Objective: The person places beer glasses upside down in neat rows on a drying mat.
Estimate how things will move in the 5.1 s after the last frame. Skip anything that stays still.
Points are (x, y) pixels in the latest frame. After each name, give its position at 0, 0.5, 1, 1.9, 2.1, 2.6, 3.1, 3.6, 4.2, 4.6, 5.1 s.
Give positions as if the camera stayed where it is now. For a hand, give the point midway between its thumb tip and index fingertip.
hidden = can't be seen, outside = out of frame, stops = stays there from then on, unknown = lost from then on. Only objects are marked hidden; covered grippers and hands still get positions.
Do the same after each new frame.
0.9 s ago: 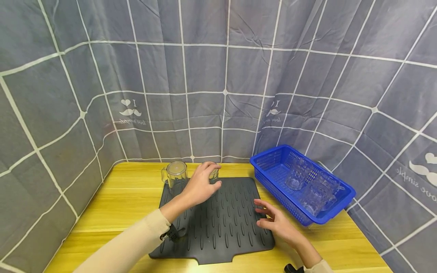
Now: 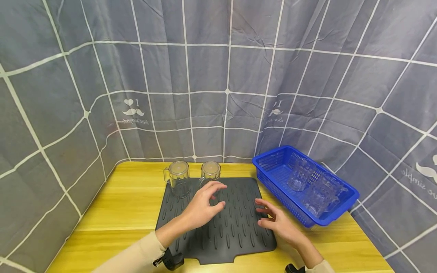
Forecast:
left hand: (224, 195) (226, 208) (227, 215) (226, 216) (226, 216) stops
right hand: (254, 211) (255, 208) (259, 203) (280, 182) (284, 176) (291, 163) (296, 157) (298, 154) (298, 158) (298, 162) (298, 163)

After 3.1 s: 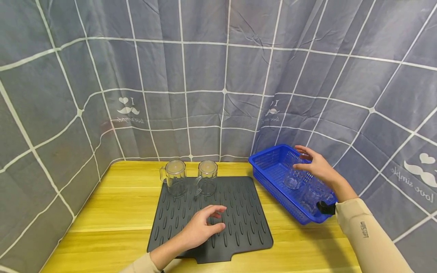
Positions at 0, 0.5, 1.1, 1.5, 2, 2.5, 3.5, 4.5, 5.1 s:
clear glass beer mug: (296, 175) (296, 175) (296, 175) (296, 177) (296, 178) (295, 176) (287, 164) (278, 164) (271, 176)
right hand: (293, 156) (294, 153) (294, 157) (294, 161) (294, 162) (295, 161) (292, 151) (292, 152) (285, 163)

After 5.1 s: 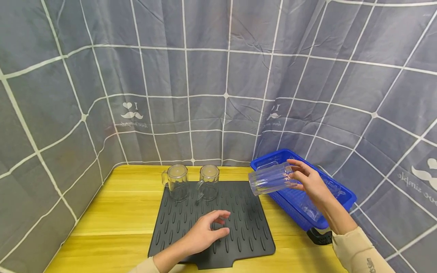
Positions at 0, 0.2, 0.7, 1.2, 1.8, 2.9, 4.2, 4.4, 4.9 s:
clear glass beer mug: (272, 179) (268, 183) (261, 193) (253, 202) (243, 207) (241, 205) (242, 176) stops
left hand: (229, 221) (229, 221) (227, 217) (224, 210) (223, 207) (226, 197) (240, 165) (242, 165) (242, 168)
right hand: (287, 166) (284, 170) (276, 182) (268, 192) (259, 198) (258, 204) (258, 212) (260, 213) (262, 215)

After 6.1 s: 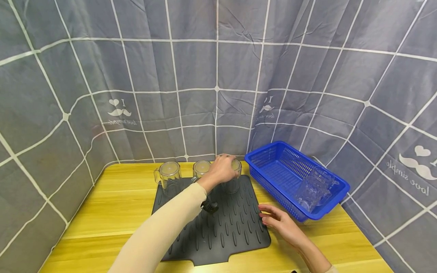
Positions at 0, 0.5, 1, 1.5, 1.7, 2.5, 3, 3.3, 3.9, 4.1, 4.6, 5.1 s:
left hand: (235, 165) (237, 164) (237, 162) (238, 163) (238, 165) (237, 186) (235, 201) (230, 207) (224, 215) (223, 216) (221, 220) (221, 223)
right hand: (258, 212) (259, 212) (260, 212) (259, 211) (258, 211) (257, 209) (256, 210) (256, 211) (258, 206) (261, 200) (272, 192) (285, 180)

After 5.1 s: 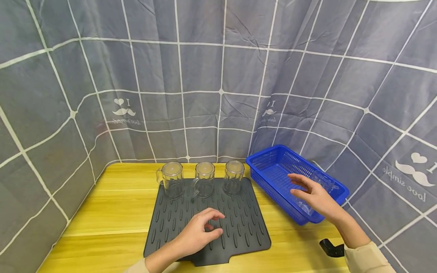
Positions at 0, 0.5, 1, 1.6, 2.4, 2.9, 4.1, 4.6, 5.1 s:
clear glass beer mug: (307, 196) (307, 196) (307, 196) (307, 196) (307, 193) (306, 193) (302, 187) (298, 179) (292, 176)
right hand: (287, 183) (295, 179) (299, 181) (303, 182) (302, 188) (301, 190) (306, 178) (309, 171) (307, 169)

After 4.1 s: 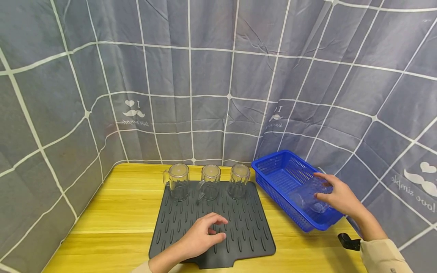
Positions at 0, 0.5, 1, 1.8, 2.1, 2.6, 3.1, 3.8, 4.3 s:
clear glass beer mug: (309, 193) (305, 184) (299, 181) (287, 186) (282, 190) (271, 197) (258, 206) (246, 213) (243, 219)
left hand: (226, 229) (226, 230) (226, 230) (227, 227) (228, 227) (228, 225) (226, 216) stops
right hand: (312, 184) (315, 176) (314, 174) (304, 179) (299, 183) (287, 189) (275, 197) (262, 205) (257, 211)

